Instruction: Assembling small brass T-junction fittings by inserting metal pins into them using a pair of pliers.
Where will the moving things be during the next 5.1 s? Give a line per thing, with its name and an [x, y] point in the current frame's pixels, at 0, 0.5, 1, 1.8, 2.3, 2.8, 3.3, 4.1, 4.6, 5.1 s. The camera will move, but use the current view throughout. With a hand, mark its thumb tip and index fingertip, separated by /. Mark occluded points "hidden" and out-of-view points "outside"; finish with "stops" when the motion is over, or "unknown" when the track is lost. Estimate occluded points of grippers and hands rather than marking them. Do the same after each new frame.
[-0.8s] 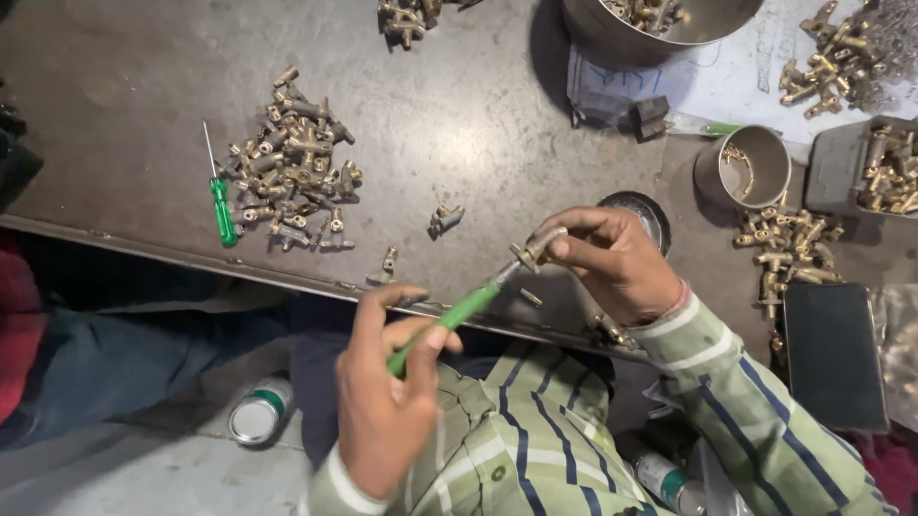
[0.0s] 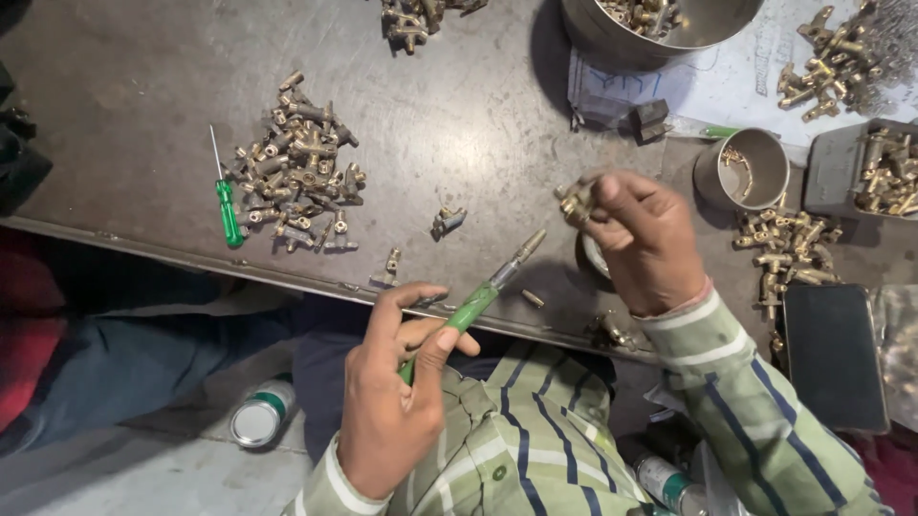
green-handled metal tool: [465, 314] [467, 308] [480, 328] [584, 234] [310, 305] [421, 282] [386, 313] [366, 362] [488, 326] [593, 358]
brass T-junction fitting: [578, 204] [531, 263] [554, 255] [565, 212] hidden hidden hidden hidden hidden hidden
brass T-junction fitting: hidden hidden hidden hidden [336, 192] [476, 229] [448, 253] hidden hidden [601, 313]
small tapered brass pin: hidden hidden hidden hidden hidden hidden hidden [416, 293] [510, 225] [512, 273]
left hand: [446, 328]/[439, 292] [438, 333]/[440, 293] [453, 334]/[459, 297] [558, 276]/[533, 196] [306, 342]/[267, 313] [406, 313]/[396, 273] [369, 350]/[365, 305] [350, 384]/[332, 352] [483, 331]/[447, 269] [463, 321]/[497, 246]
right hand: [602, 196]/[580, 196] [551, 247]/[536, 244] [583, 242]/[565, 226] [579, 215]/[561, 204] [351, 187]/[340, 168] [492, 228]/[491, 222] [469, 251]/[459, 238] [445, 265]/[436, 237] [512, 286]/[483, 272] [553, 311]/[520, 280]

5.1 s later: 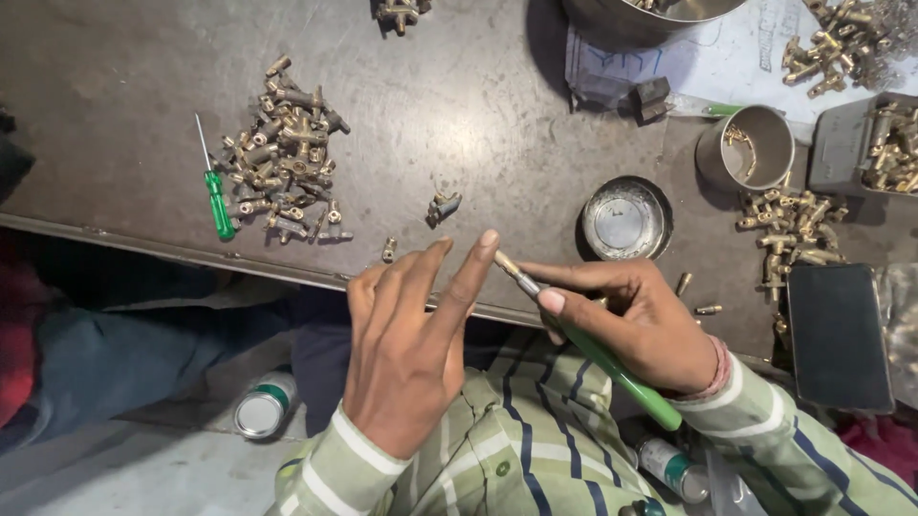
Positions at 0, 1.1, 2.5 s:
green-handled metal tool: [591, 348] [588, 333] [447, 306]
brass T-junction fitting: [598, 302] hidden [535, 243]
small tapered brass pin: [506, 264] [499, 246] hidden
left hand: [457, 314]/[489, 236] [433, 309]/[480, 232] [424, 315]/[407, 267]
right hand: [549, 302]/[516, 270] [551, 275]/[505, 261] [556, 239]/[521, 213]

